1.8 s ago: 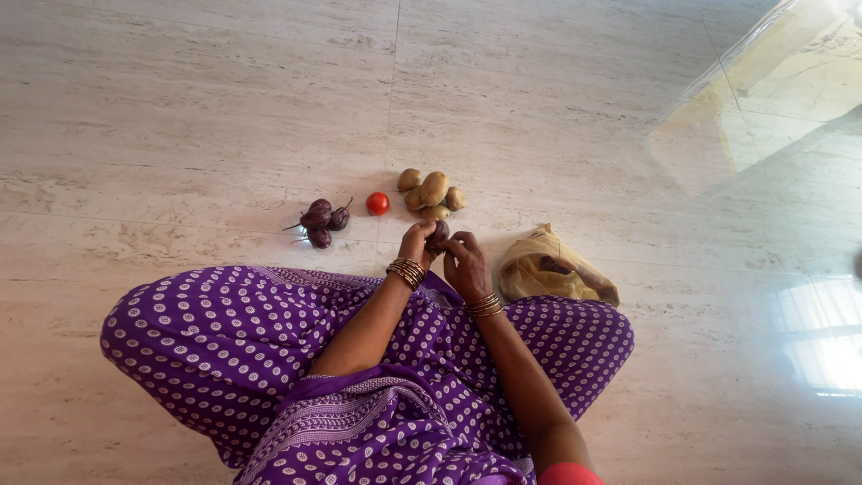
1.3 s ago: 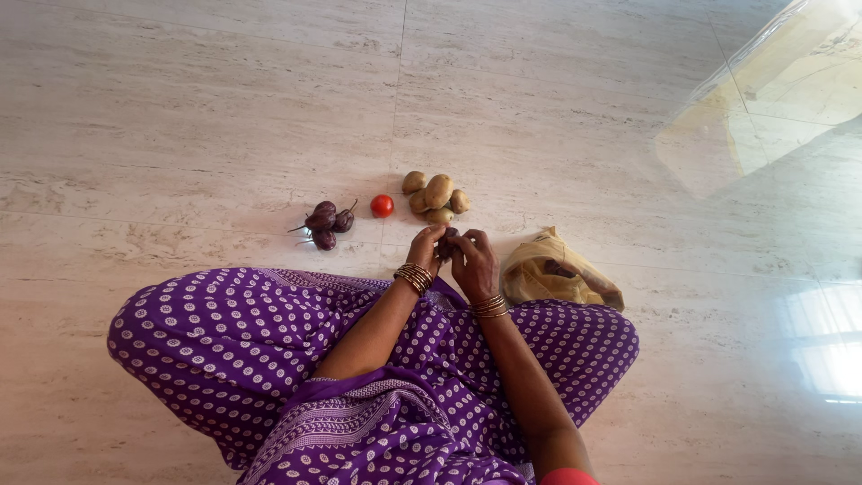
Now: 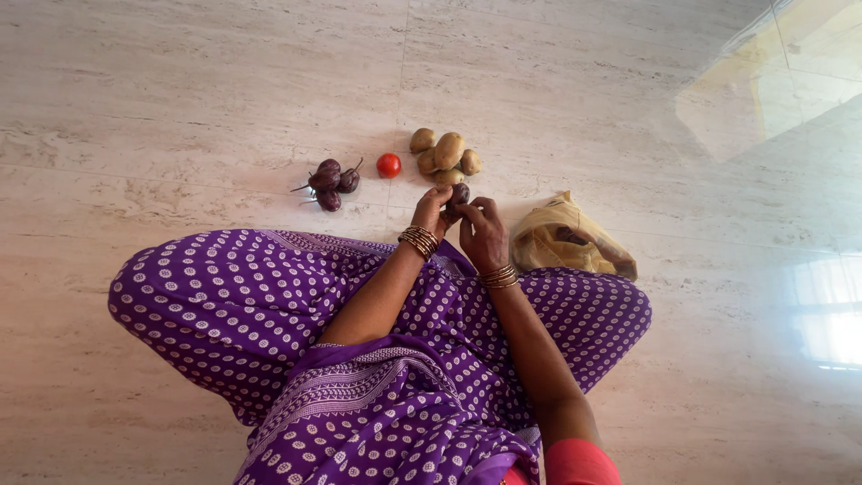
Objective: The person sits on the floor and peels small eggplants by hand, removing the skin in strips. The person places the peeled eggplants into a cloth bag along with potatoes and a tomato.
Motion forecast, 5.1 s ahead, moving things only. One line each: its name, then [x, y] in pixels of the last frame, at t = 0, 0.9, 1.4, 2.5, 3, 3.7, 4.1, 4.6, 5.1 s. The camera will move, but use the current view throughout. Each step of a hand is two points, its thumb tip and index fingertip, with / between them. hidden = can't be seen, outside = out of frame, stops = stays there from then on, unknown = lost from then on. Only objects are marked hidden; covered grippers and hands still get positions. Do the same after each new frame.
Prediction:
left hand: [449, 186]/[456, 184] [472, 204]/[473, 194] [469, 197]/[475, 192] [457, 187]/[469, 190] [452, 185]/[465, 189] [454, 187]/[466, 190] [455, 188]/[471, 191] [455, 190]/[469, 198] [447, 186]/[458, 194]
right hand: [465, 216]/[461, 208] [492, 201]/[486, 192] [492, 201]/[492, 191] [470, 221]/[464, 209] [470, 218]/[465, 207] [482, 203]/[476, 196] [485, 201]/[481, 191] [477, 204]/[470, 195] [469, 205]/[464, 197]

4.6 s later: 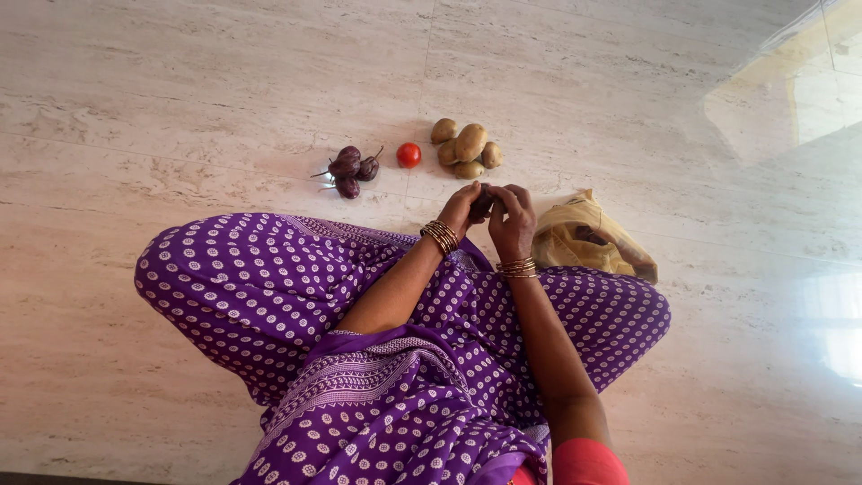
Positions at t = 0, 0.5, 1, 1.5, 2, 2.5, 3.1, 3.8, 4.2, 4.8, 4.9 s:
small purple eggplant: [482, 199] [474, 194] [474, 195] [466, 200] [383, 118] [377, 129] [369, 141] stops
small purple eggplant: hidden hidden hidden hidden hidden hidden hidden hidden hidden [589, 210] [563, 186]
left hand: [475, 182]/[489, 191] [467, 177]/[478, 186] [470, 177]/[482, 191] [468, 179]/[465, 199] [397, 118]/[381, 117] [392, 148]/[378, 140] [508, 163]/[500, 168] [595, 245]/[595, 238] [584, 246]/[586, 236] [598, 221]/[597, 211] [573, 187]/[574, 181]
right hand: [498, 197]/[492, 188] [489, 198]/[485, 189] [486, 202]/[481, 193] [481, 199]/[477, 191] [440, 285]/[432, 280] [479, 272]/[471, 269] [492, 257]/[486, 253] [491, 257]/[485, 253] [486, 256]/[485, 253] [502, 217]/[506, 213] [512, 214]/[513, 220]

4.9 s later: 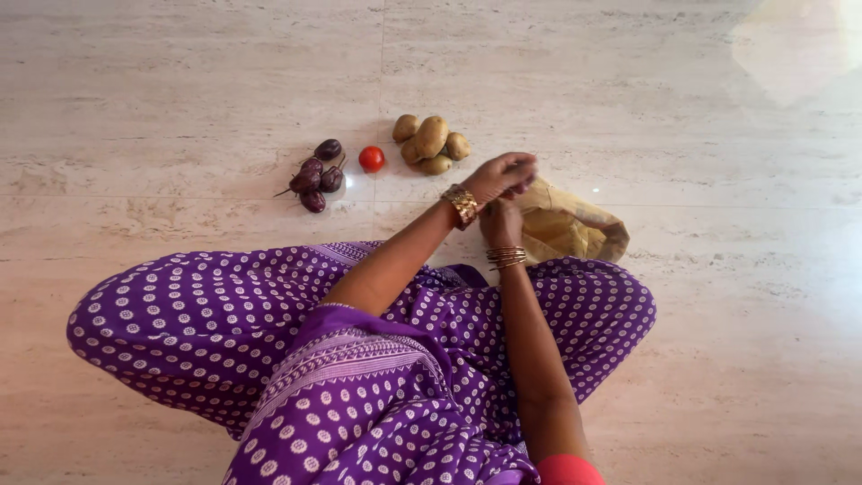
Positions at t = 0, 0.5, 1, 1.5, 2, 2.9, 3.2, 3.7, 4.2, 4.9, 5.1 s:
small purple eggplant: [523, 170] [410, 183] [409, 184] [417, 190] [419, 190] [416, 193] [416, 194] [416, 193] [421, 194] [424, 195] [429, 194]
left hand: [531, 170]/[536, 162] [409, 178]/[418, 169] [411, 178]/[417, 168] [416, 179]/[422, 173] [419, 182]/[425, 174] [416, 179]/[421, 175] [415, 181]/[423, 178] [415, 178]/[419, 174] [422, 179]/[426, 177] [423, 182]/[429, 178] [427, 183]/[433, 179]
right hand: [485, 204]/[488, 210] [419, 200]/[415, 190] [415, 206]/[404, 196] [424, 197]/[419, 189] [432, 191]/[426, 182] [427, 195]/[421, 185] [426, 197]/[419, 187] [427, 198]/[421, 188] [430, 198]/[424, 187] [429, 200]/[426, 190] [436, 195]/[433, 185]

